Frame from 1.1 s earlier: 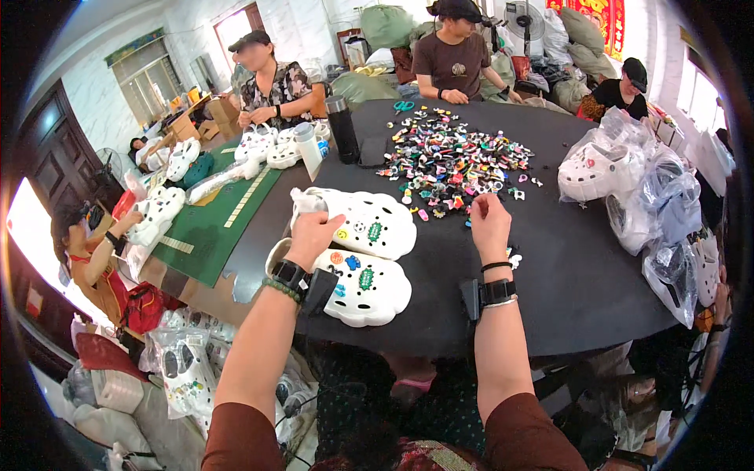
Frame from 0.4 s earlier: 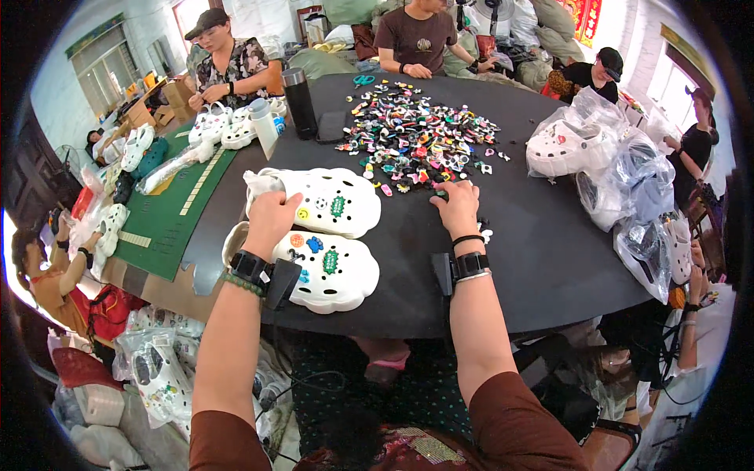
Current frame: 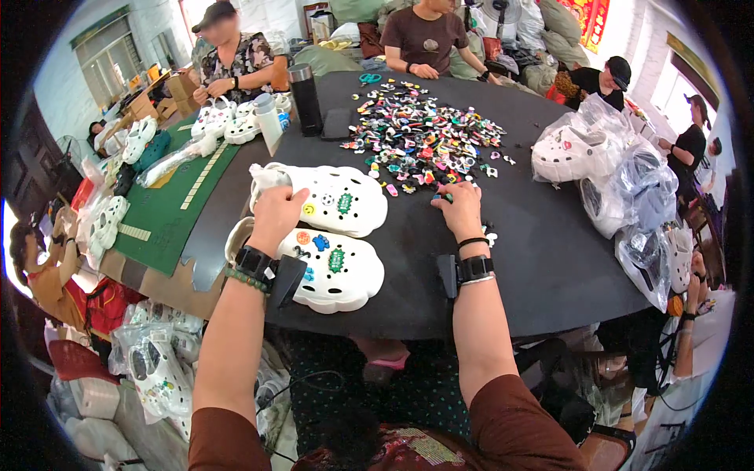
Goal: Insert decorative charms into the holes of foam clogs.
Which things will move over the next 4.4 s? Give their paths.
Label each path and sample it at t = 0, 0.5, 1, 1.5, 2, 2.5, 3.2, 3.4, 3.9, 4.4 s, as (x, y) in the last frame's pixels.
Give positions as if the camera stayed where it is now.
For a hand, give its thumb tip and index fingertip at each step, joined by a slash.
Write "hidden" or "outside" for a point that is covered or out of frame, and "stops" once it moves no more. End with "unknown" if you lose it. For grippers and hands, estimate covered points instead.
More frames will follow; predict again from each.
white foam clog with charms: (329, 198) (327, 197) (317, 199) (322, 206) (324, 209) (326, 199) (317, 207) stops
small blue shoe charm: (443, 197) (362, 178) (310, 193) stops
left hand: (305, 191)/(292, 206) (308, 195)/(299, 204) (314, 194)/(304, 203) (315, 195)/(305, 206) (315, 199)/(307, 209) (312, 194)/(304, 204) (300, 191)/(285, 198) (295, 198)/(284, 205) (258, 250)/(269, 220) (252, 251)/(259, 218)
right hand: (436, 204)/(441, 194) (373, 183)/(371, 175) (326, 196)/(326, 190) (325, 193)/(323, 179) (331, 203)/(314, 163) (331, 192)/(329, 159) (420, 264)/(420, 255) stops

